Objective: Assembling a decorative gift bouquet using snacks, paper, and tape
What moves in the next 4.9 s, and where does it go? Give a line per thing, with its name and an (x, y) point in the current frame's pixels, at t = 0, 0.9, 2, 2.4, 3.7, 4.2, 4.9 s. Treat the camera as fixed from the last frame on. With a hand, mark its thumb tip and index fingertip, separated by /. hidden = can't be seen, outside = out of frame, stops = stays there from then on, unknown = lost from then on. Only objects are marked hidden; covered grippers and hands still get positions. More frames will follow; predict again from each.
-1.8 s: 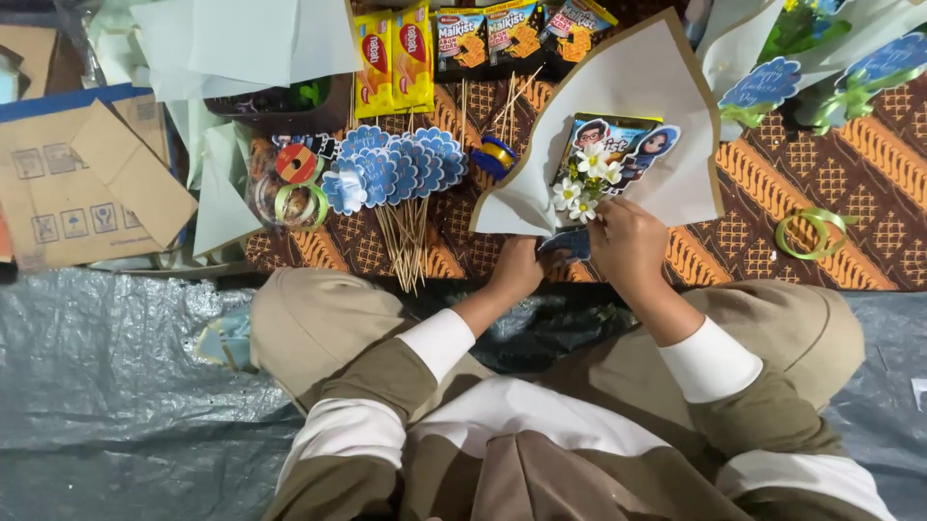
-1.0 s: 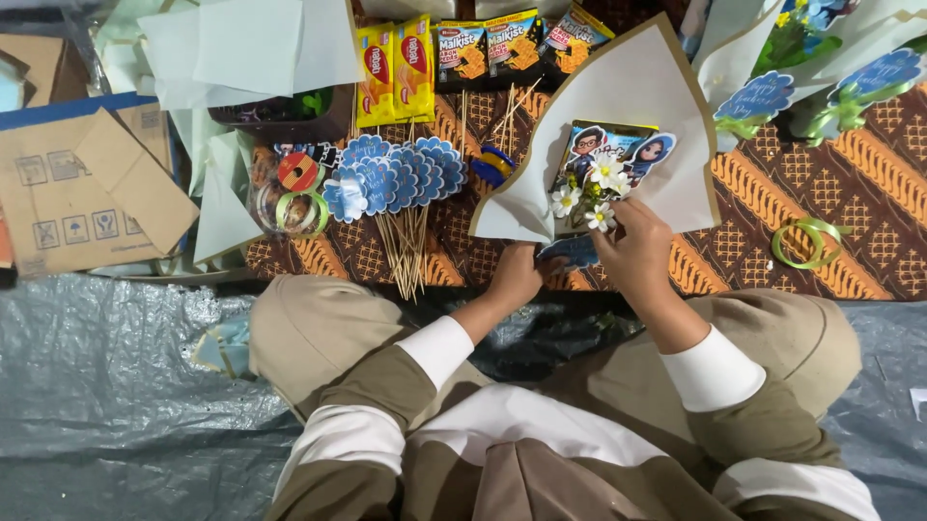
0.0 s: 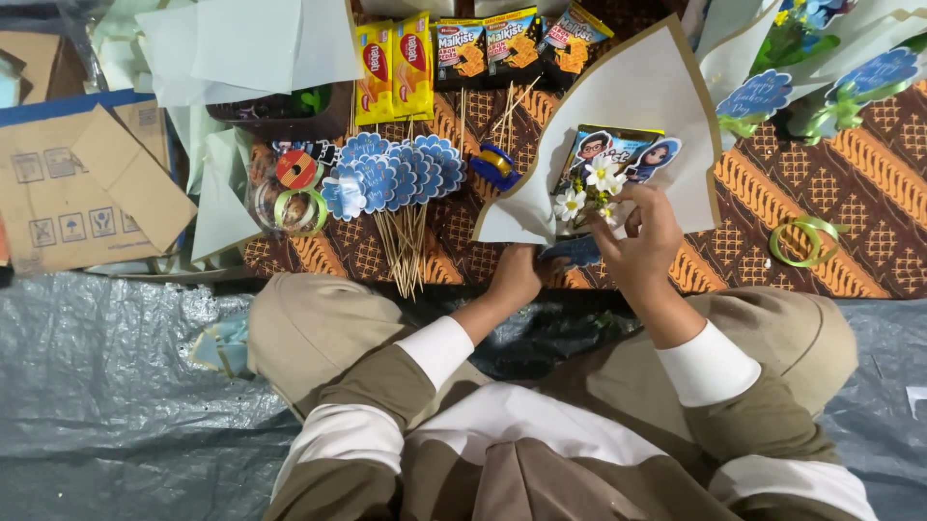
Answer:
left hand: (531, 269)/(544, 220) (560, 259)/(548, 238) (535, 265)/(545, 223) (529, 270)/(541, 225) (546, 262)/(546, 230) (536, 265)/(544, 224) (534, 272)/(548, 224)
right hand: (594, 201)/(621, 191) (611, 204)/(621, 196) (600, 222)/(611, 203) (602, 219)/(610, 210) (607, 191)/(623, 197) (615, 193)/(618, 202) (614, 199)/(616, 215)

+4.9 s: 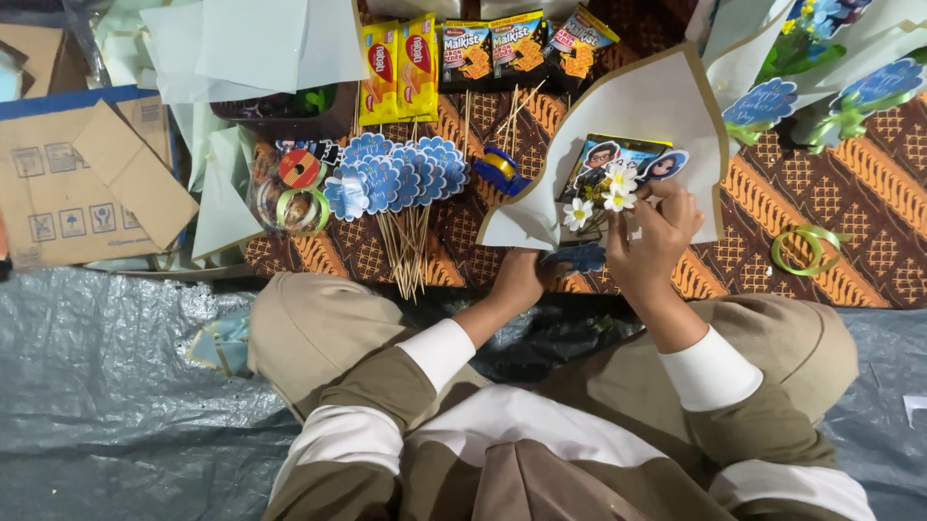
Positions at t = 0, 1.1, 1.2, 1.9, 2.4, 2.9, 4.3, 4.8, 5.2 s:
left hand: (536, 275)/(551, 227) (548, 273)/(558, 240) (542, 270)/(554, 246) (566, 257)/(549, 273) (573, 269)/(553, 267) (543, 266)/(553, 239) (549, 264)/(550, 232) (549, 264)/(551, 231) (570, 267)/(547, 271)
right hand: (618, 203)/(620, 219) (609, 202)/(622, 213) (610, 204)/(628, 208) (613, 196)/(622, 199) (578, 216)/(587, 229) (613, 201)/(624, 190) (617, 212)/(632, 200) (628, 200)/(635, 202) (577, 226)/(577, 233)

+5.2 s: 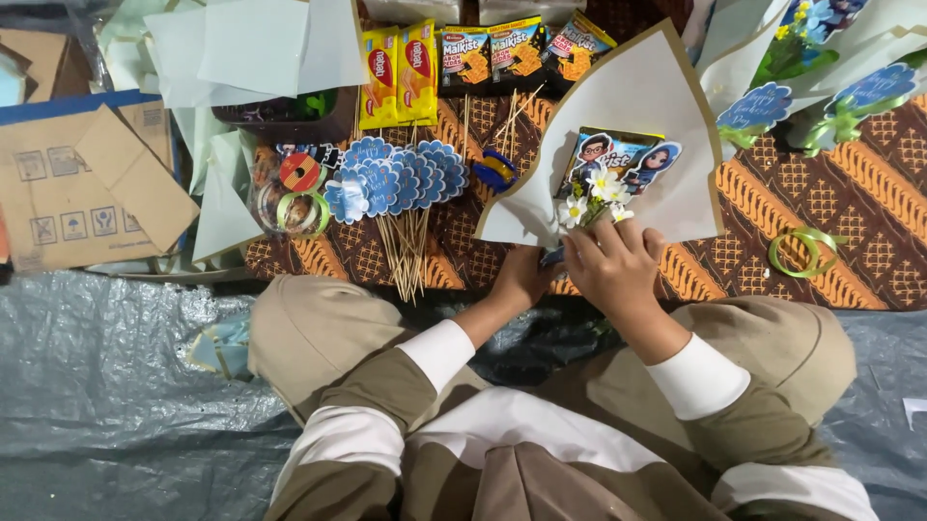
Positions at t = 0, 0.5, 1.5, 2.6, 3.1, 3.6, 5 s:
paper-wrapped snack bouquet with white flowers: (607, 166) (608, 172) (606, 170) (556, 125) (576, 127) (577, 130) (557, 121)
left hand: (568, 271)/(545, 274) (571, 268)/(547, 270) (570, 272)/(542, 275) (549, 231)/(527, 210) (552, 242)/(535, 217) stops
right hand: (574, 229)/(574, 235) (582, 215)/(597, 232) (581, 213)/(591, 202) (602, 228)/(624, 196) (562, 237)/(577, 222) (558, 242)/(575, 223) (590, 213)/(593, 196)

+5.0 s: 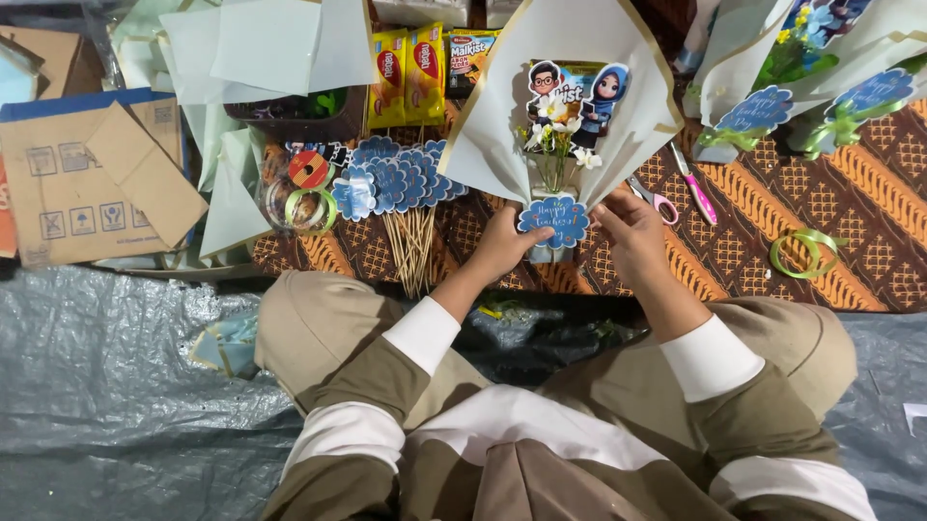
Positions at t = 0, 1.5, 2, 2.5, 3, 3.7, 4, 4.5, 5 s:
paper-wrapped snack bouquet with white flowers: (565, 119) (590, 131) (569, 120) (575, 124) (574, 122) (583, 127) (589, 128) (589, 130) (578, 123)
right hand: (597, 210)/(599, 194) (730, 175)/(681, 158) (593, 230)/(583, 213) (597, 211)/(600, 203) (603, 215)/(609, 196) (596, 211)/(604, 205) (603, 211)/(611, 202) (599, 216)/(606, 206) (595, 214)/(604, 200)

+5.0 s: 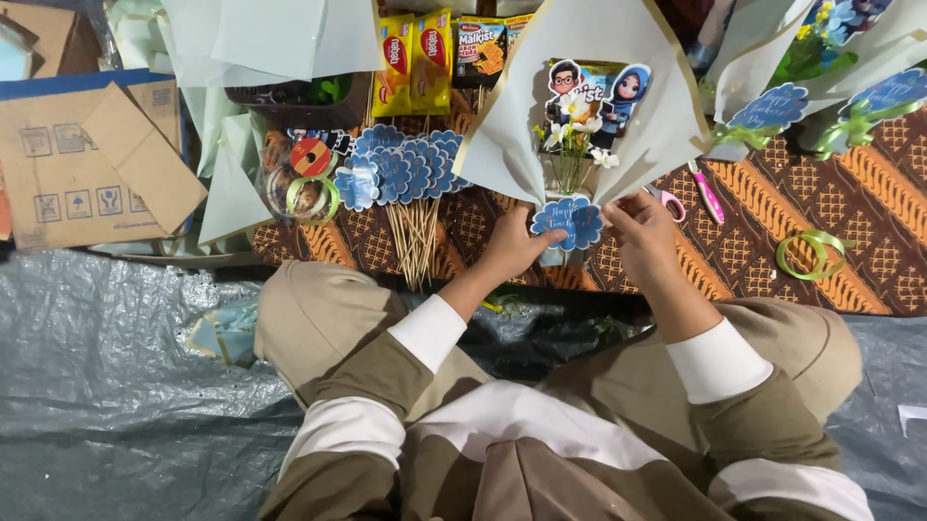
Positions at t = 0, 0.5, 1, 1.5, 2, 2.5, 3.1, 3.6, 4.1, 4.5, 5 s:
paper-wrapped snack bouquet with white flowers: (587, 116) (634, 124) outside outside outside outside outside (835, 108) stops
left hand: (567, 236)/(544, 208) (578, 249)/(561, 209) (595, 280)/(607, 235) (578, 276)/(595, 262) (570, 279)/(591, 269) (571, 283)/(593, 273) (574, 282)/(594, 274) (577, 278)/(595, 273) (584, 245)/(592, 238) (503, 185)/(511, 182) (510, 218)/(504, 177)
right hand: (602, 210)/(611, 195) (585, 247)/(600, 218) (774, 214)/(784, 223) (895, 187)/(917, 184) (885, 176)/(891, 199) (902, 169)/(897, 165) (891, 189)/(910, 159) (884, 211)/(909, 195) (776, 188)/(767, 225) (626, 249)/(631, 214) (517, 293)/(527, 233)

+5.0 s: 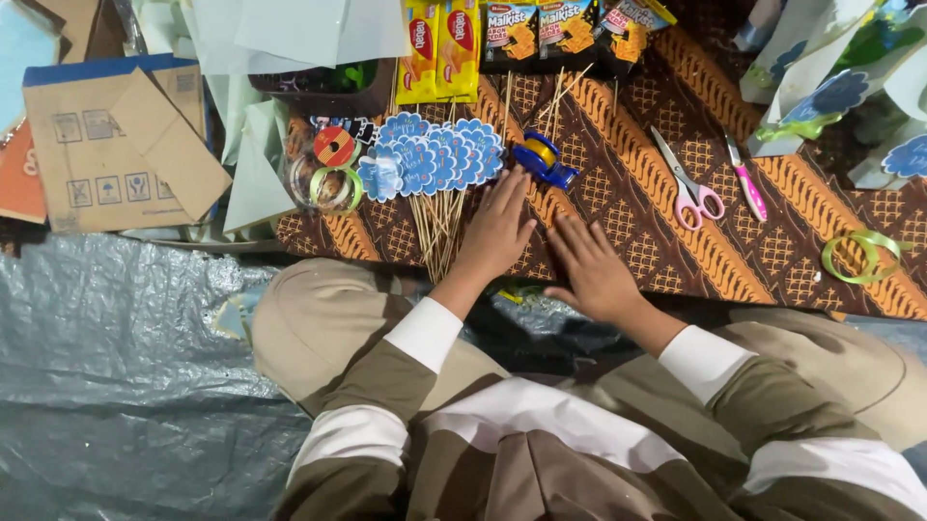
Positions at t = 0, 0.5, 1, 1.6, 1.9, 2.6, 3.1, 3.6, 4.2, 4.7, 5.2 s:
left hand: (533, 217)/(528, 174) (576, 299)/(581, 259) (543, 240)/(563, 234) (583, 343)/(600, 337) (543, 229)/(558, 201) (586, 308)/(599, 310) (583, 305)/(574, 287) (519, 214)/(536, 188) (552, 209)/(542, 210) (533, 201)/(539, 186) (526, 197)/(534, 180)
right hand: (539, 293)/(550, 230) (582, 238)/(572, 235) (530, 322)/(523, 281) (597, 234)/(615, 191) (543, 343)/(534, 300) (582, 281)/(568, 230) (599, 249)/(591, 239) (545, 336)/(529, 331) (582, 250)/(603, 274) (581, 218)/(552, 190) (569, 252)/(557, 217)

